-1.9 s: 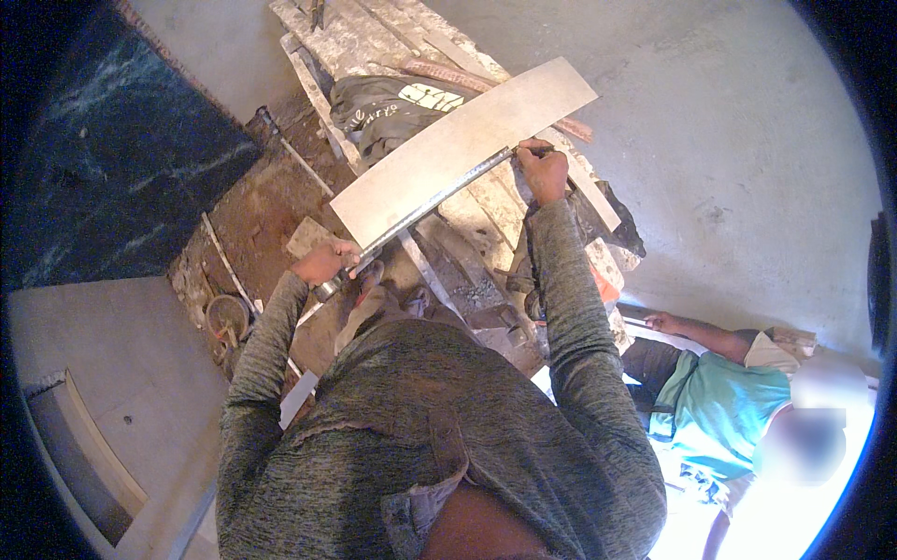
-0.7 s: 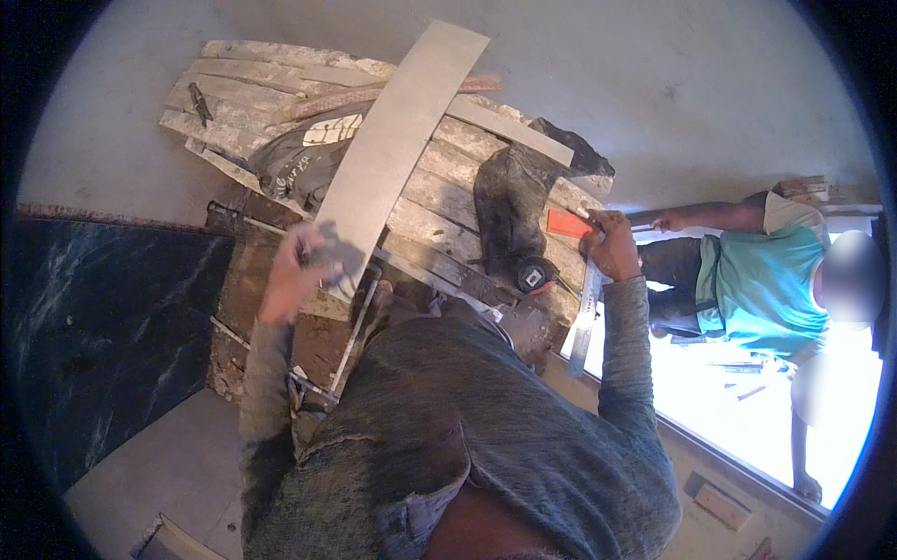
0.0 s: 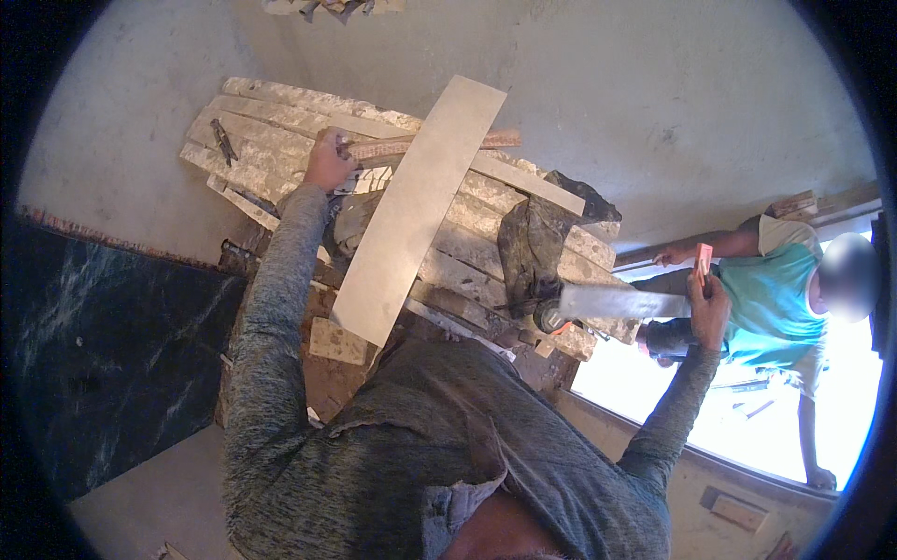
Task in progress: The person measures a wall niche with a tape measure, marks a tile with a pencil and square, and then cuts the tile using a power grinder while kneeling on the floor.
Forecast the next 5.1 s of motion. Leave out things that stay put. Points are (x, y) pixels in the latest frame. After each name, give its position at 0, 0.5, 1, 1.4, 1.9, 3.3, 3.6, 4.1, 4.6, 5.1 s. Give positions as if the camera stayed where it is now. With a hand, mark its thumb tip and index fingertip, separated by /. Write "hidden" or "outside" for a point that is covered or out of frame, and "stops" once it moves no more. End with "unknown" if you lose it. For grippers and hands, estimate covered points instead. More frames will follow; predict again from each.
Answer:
red and black tape measure: (343, 150) (333, 153) (332, 163) (331, 171) stops
metal square with orange handle: (659, 300) (538, 219) (471, 198) (448, 226) (430, 201) (438, 198) (435, 186) (440, 186) (422, 191) (425, 192)
black marking pencil with pale end: (591, 243) (590, 220) (521, 204) (507, 212) (489, 223) hidden hidden hidden (477, 202) (473, 199)
left hand: (353, 157)/(340, 135) (341, 147)/(322, 138) (373, 178)/(348, 143) (446, 242)/(449, 211) (435, 197)/(431, 207) (462, 268)/(448, 208) (472, 265)/(452, 193) (466, 258)/(452, 195) (442, 263)/(436, 206) (438, 260)/(430, 205)
right hand: (689, 277)/(697, 280) (579, 229)/(587, 251) (508, 219)/(529, 242) (468, 242)/(465, 238) (471, 228)/(467, 249) (467, 223)/(464, 214) (479, 200)/(483, 216) (481, 194)/(486, 212) (464, 209)/(463, 219) (459, 210)/(465, 222)

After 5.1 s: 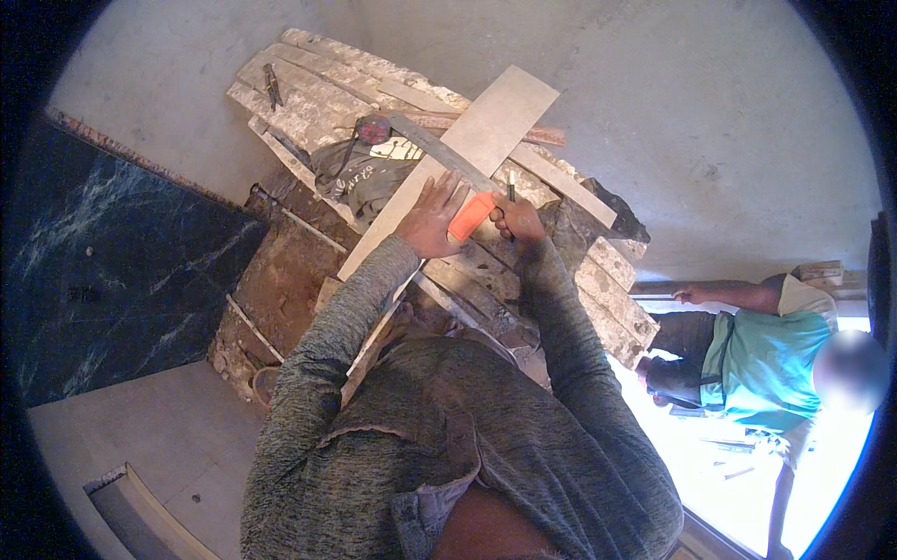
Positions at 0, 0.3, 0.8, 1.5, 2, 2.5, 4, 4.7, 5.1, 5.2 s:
red and black tape measure: (373, 130) (373, 130) (373, 130) (374, 129) (353, 116) stops
metal square with orange handle: (465, 171) (469, 170) (471, 171) (466, 172) (464, 173) (470, 173) (452, 160) (444, 158) (449, 161) (451, 161)
black marking pencil with pale end: (512, 189) (518, 188) (514, 188) (511, 186) (513, 190) (515, 191) (482, 144) (466, 139) (479, 146) (486, 151)
left hand: (462, 240)/(467, 184) (462, 238)/(470, 186) (466, 240)/(467, 182) (392, 140)/(366, 107) (367, 122)/(348, 101) (471, 225)/(466, 176) (477, 237)/(474, 185) stops
right hand: (495, 196)/(498, 209) (501, 194)/(504, 209) (497, 193)/(499, 208) (496, 191)/(499, 215) (496, 198)/(497, 217) (497, 200)/(500, 220) (467, 148)/(466, 143) (452, 143)/(455, 139) (465, 151)/(468, 147) (473, 157)/(475, 153)

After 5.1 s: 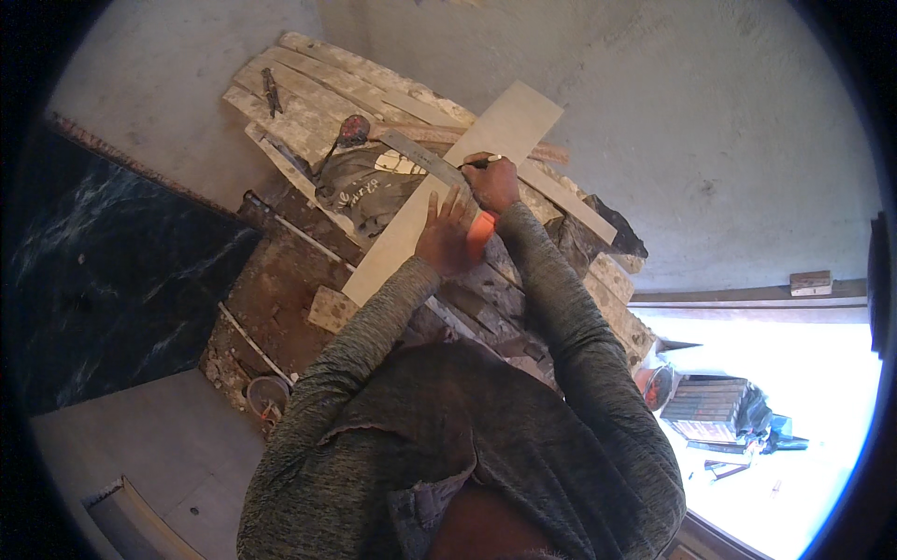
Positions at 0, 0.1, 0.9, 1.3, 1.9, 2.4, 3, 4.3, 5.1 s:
long beige tile: (448, 186) (448, 186) (448, 186) (448, 186) (448, 186) (448, 186) (448, 186) (450, 187) (399, 230)
metal square with orange handle: (450, 176) (452, 177) (462, 181) (463, 180) (452, 176) (446, 172) (458, 177) (576, 230) (561, 237)
black marking pencil with pale end: (479, 162) (487, 167) (521, 191) (514, 181) (483, 158) (467, 147) (512, 158) (630, 252) (621, 254)
left hand: (480, 248)/(472, 200) (480, 246)/(472, 198) (480, 252)/(474, 196) (480, 250)/(476, 198) (484, 244)/(474, 201) (487, 252)/(473, 203) (485, 251)/(474, 201) (464, 233)/(425, 172) (425, 275)/(379, 235)
right hand: (466, 167)/(468, 163) (474, 173)/(476, 169) (507, 195)/(509, 193) (505, 188)/(510, 191) (473, 168)/(478, 168) (452, 155)/(456, 151) (492, 165)/(499, 171) (608, 261)/(607, 257) (602, 265)/(600, 262)

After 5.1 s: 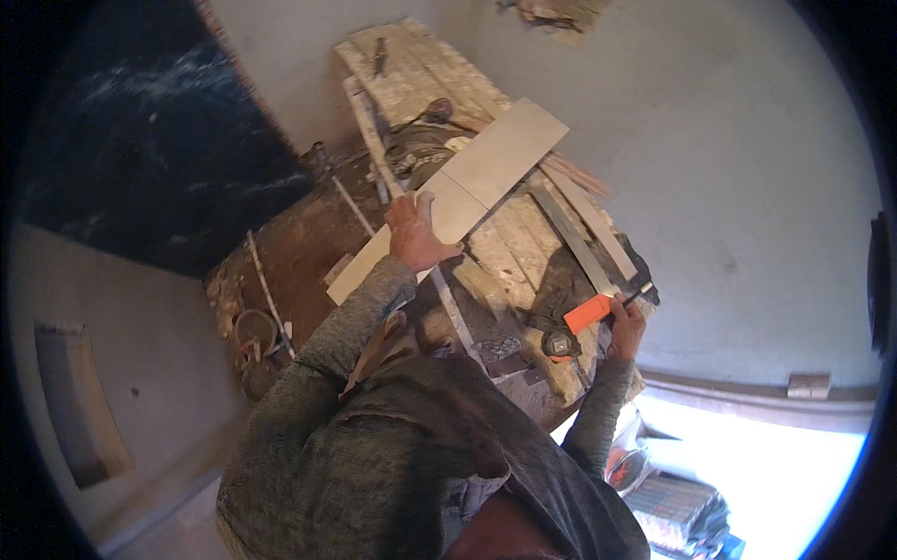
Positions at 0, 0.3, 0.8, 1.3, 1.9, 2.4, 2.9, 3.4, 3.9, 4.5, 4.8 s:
long beige tile: (446, 204) (395, 228) (309, 316) (248, 371) (216, 373) (164, 337) (88, 309) (41, 303) (37, 303) (43, 308) (44, 307)
metal square with orange handle: (584, 263) (589, 264) (616, 257) (616, 257) (616, 257) hidden hidden hidden hidden hidden hidden
left hand: (454, 246)/(429, 195) (415, 265)/(378, 221) (336, 343)/(287, 316) (275, 387)/(232, 381) (244, 376)/(207, 386) (187, 342)/(153, 352) (106, 311)/(77, 330) (61, 287)/(38, 319) (69, 301)/(52, 333) (73, 300)/(57, 328) (75, 299)/(59, 327)
right hand: (614, 300)/(613, 298) (611, 292)/(615, 291) (627, 291)/(635, 286) (580, 231)/(590, 229) (531, 219)/(545, 216) (234, 220)/(239, 205) (60, 261)/(68, 257) unknown

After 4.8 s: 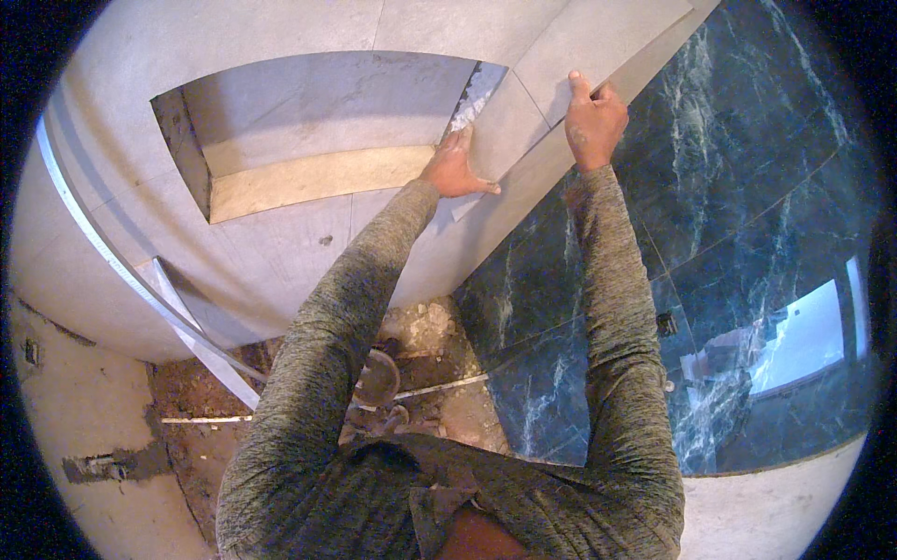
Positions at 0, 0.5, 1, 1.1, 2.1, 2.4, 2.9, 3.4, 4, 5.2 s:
long beige tile: (514, 116) (513, 111) (513, 110) (514, 111) (515, 107) (522, 112) (522, 110) (524, 110) (528, 116) (441, 300)
left hand: (495, 190)/(466, 124) (495, 184)/(467, 120) (445, 164)/(419, 140) (441, 171)/(418, 151) (474, 215)/(453, 195) (479, 216)/(456, 196) (476, 214)/(451, 194) (477, 212)/(458, 198) (479, 214)/(456, 199) (437, 367)/(386, 282)
right hand: (572, 74)/(586, 106) (567, 63)/(584, 92) (567, 59)/(578, 81) (568, 59)/(579, 80) (567, 59)/(586, 90) (571, 61)/(587, 89) (568, 59)/(585, 86) (573, 62)/(588, 91) (583, 71)/(597, 101) (523, 269)/(522, 267)

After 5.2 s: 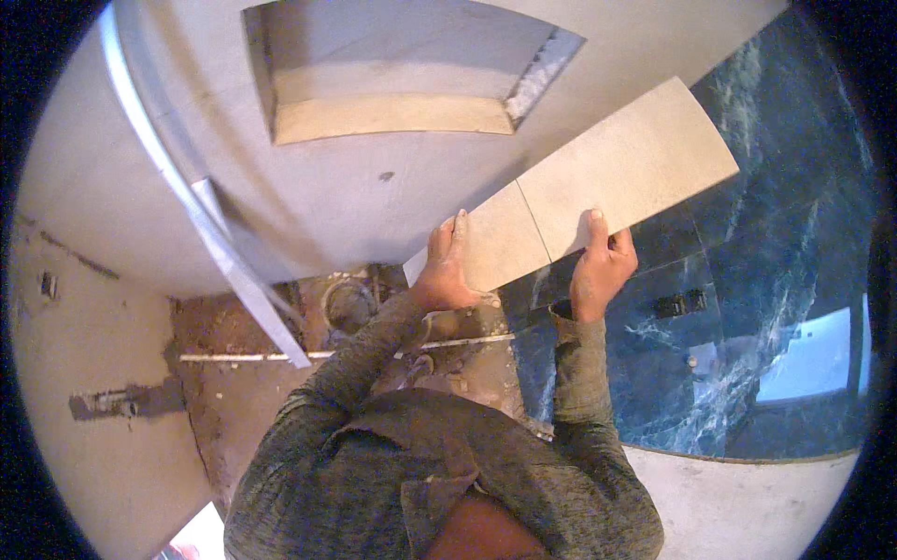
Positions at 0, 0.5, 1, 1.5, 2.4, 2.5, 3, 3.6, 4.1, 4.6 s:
long beige tile: (512, 234) (363, 312) (266, 454) (206, 552) hidden hidden hidden hidden hidden hidden
left hand: (494, 303)/(456, 215) (389, 366)/(316, 306) (328, 461)/(247, 462) (252, 531)/(214, 550) outside outside unknown
right hand: (596, 212)/(591, 212) (424, 264)/(425, 252) (240, 409)/(235, 392) (163, 548)/(158, 537) unknown

